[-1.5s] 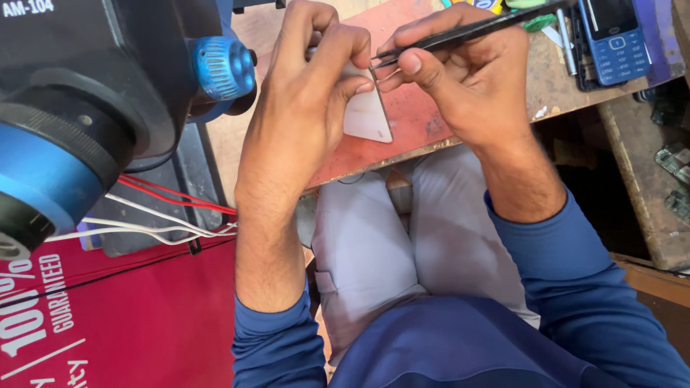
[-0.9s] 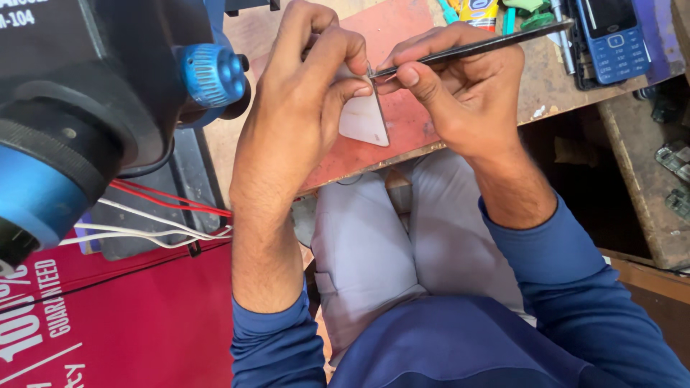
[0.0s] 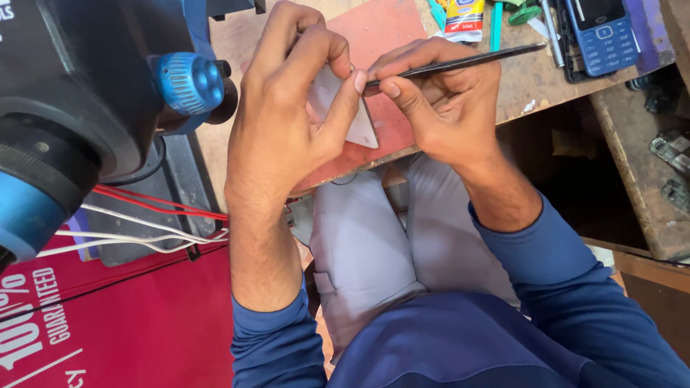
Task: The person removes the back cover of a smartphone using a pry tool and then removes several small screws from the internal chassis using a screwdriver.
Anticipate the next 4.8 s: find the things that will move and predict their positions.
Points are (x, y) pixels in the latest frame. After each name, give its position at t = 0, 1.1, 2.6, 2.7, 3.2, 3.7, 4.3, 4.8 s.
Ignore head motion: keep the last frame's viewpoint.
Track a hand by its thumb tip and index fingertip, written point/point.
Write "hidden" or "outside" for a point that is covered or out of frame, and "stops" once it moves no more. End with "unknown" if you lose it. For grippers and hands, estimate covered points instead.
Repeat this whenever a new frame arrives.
white smartphone body: (334, 86) (360, 65) (348, 80) stops
phone back cover: (343, 108) (365, 84) (356, 95) (358, 94) (351, 89) stops
black tweezers: (455, 65) (479, 60) (458, 36) (445, 34) (435, 30) (455, 29) (455, 35) (444, 35)
left hand: (361, 82)/(334, 73) (336, 52)/(330, 23) (297, 75)/(287, 51) (318, 81)/(304, 58) (421, 109)/(373, 72) (416, 93)/(380, 70) (415, 97)/(397, 76) (415, 93)/(402, 81)
right hand: (385, 77)/(386, 73) (407, 78)/(408, 73) (417, 71)/(414, 68) (415, 69)/(413, 67) (412, 58)/(416, 60) (412, 69)/(409, 65) (422, 79)/(424, 76) (427, 77)/(423, 72)

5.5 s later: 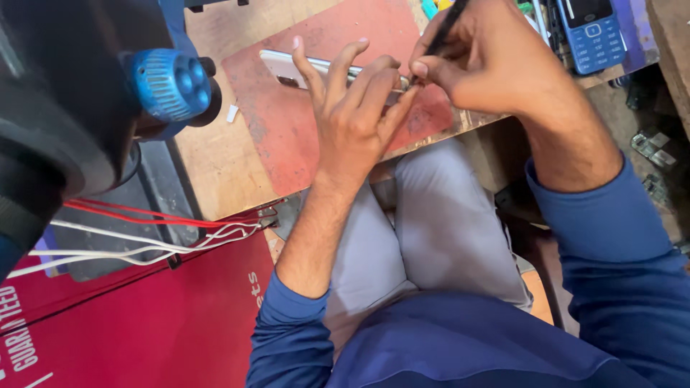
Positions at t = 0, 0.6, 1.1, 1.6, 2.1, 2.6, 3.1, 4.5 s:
white smartphone body: (332, 69) (329, 76) (326, 83) (325, 85) (324, 82) (315, 49) (323, 48) (338, 55)
phone back cover: (329, 80) (326, 86) (328, 95) (327, 97) (330, 99) (325, 82) (350, 77) (349, 95)
black tweezers: (445, 27) (473, 88) (454, 95) (461, 96) (445, 100) (425, 12) (432, 6) (480, 42)
left hand: (413, 87)/(394, 78) (393, 107)/(385, 92) (374, 112)/(379, 104) (371, 114)/(381, 104) (372, 108)/(378, 94) (375, 67)/(321, 50) (381, 52)/(352, 41) (392, 99)/(351, 78)
right hand: (424, 71)/(420, 65) (424, 92)/(424, 87) (412, 96)/(410, 95) (414, 102)/(414, 95) (405, 96)/(407, 89) (378, 42)/(376, 29) (386, 35)/(385, 22) (412, 62)/(410, 60)

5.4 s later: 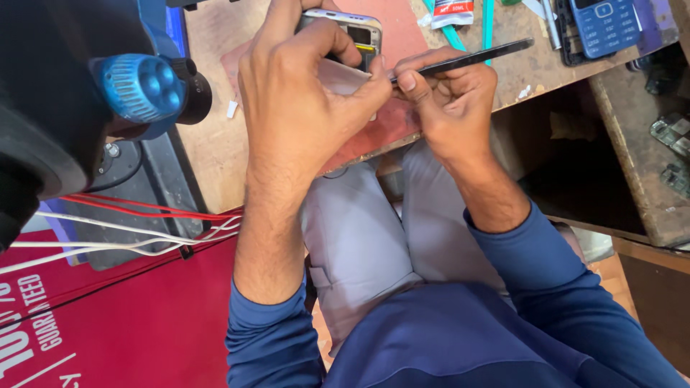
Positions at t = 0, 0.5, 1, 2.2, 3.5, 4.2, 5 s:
white smartphone body: (343, 52) (344, 57) (341, 65) (323, 56) (327, 75) (305, 38) (351, 106)
phone back cover: (341, 80) (340, 92) (338, 108) (327, 88) (310, 126) (301, 57) (371, 157)
black tweezers: (461, 61) (453, 73) (440, 73) (436, 92) (429, 82) (415, 19) (404, 23)
left hand: (380, 68)/(341, 64) (382, 82)/(346, 59) (371, 113)/(342, 62) (370, 102)/(305, 69) (358, 125)/(307, 102) (341, 62)/(296, 46) (335, 154)/(347, 120)
right hand: (403, 74)/(404, 72) (399, 87)/(400, 86) (392, 90)/(392, 91) (389, 109)/(387, 106) (386, 106)/(388, 101) (409, 50)/(441, 51) (378, 132)/(377, 107)

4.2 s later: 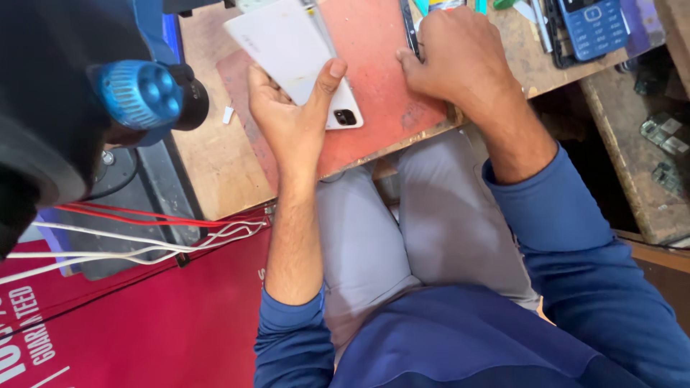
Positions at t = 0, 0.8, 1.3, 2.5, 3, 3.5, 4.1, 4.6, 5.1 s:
white smartphone body: (300, 43) (347, 110) (345, 103) (315, 56) (321, 58) (331, 68) (357, 75) (342, 100) (352, 100)
phone back cover: (296, 63) (368, 160) (375, 171) (345, 92) (366, 115) (391, 137) (387, 109) (367, 111) (366, 100)
left hand: (336, 66)/(290, 52) (332, 158)/(344, 124) (337, 164)/(345, 121) (315, 103)/(317, 77) (320, 100)/(321, 74) (338, 108)/(286, 84) (325, 137)/(334, 77) (380, 128)/(314, 19) (393, 136)/(325, 41)
right hand: (403, 55)/(434, 55) (374, 136)/(373, 111) (373, 144)/(378, 130) (373, 110)/(375, 90) (378, 112)/(379, 102) (397, 110)/(397, 89) (392, 59)/(390, 52) (381, 80)/(367, 24) (373, 88)/(364, 44)

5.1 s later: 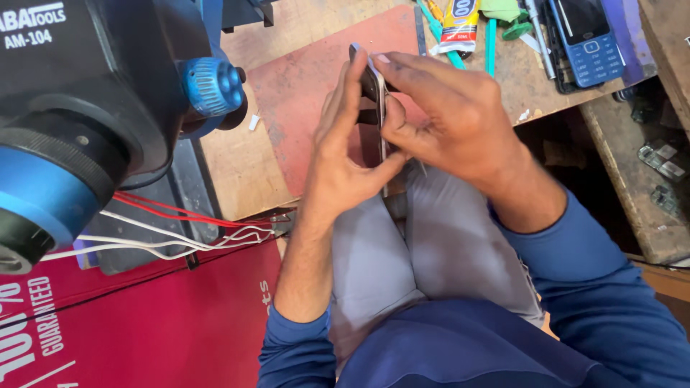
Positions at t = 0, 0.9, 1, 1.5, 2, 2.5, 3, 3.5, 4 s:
white smartphone body: (372, 113) (348, 119) (341, 117) (359, 122) (361, 123) (323, 148) (350, 220) (324, 240) (357, 148)
phone back cover: (385, 113) (375, 105) (374, 114) (371, 100) (375, 101) (452, 41) (375, 99) (299, 117) (289, 107)
left hand: (407, 149)/(352, 59) (377, 118)/(335, 84) (376, 122)/(333, 81) (384, 123)/(346, 80) (371, 136)/(346, 84) (340, 155)/(304, 109) (329, 231)/(324, 143) (300, 206)/(312, 181) (368, 110)/(366, 100)
right hand: (392, 103)/(387, 63) (364, 108)/(378, 89) (367, 129)/(361, 85) (378, 119)/(369, 69) (388, 121)/(376, 73) (472, 66)/(465, 31) (367, 34)/(371, 19) (293, 80)/(302, 48) (453, 60)/(444, 50)

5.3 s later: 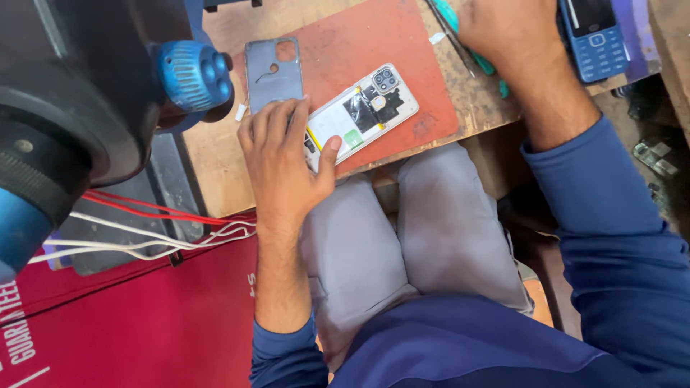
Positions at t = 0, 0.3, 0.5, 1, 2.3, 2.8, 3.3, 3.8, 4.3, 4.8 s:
white smartphone body: (356, 119) (357, 119) (353, 118) (413, 77) (409, 79) (409, 79) (409, 79) (409, 79) (411, 73) (401, 63)
phone back cover: (275, 86) (275, 86) (275, 86) (290, 108) (296, 69) (292, 72) (299, 59) (295, 94) (293, 108) (302, 104)
orange screwdriver: hidden hidden (359, 161) (409, 136) (441, 82) (401, 118) (330, 151) (317, 159) (387, 107) (411, 88)
left hand: (334, 140)/(307, 105) (283, 137)/(266, 112) (282, 134)/(263, 110) (291, 113)/(278, 93) (242, 68)/(262, 75) (243, 55)/(263, 69) (274, 67)/(275, 67) (224, 63)/(187, 61) (247, 74)/(220, 60) (296, 116)/(293, 83)

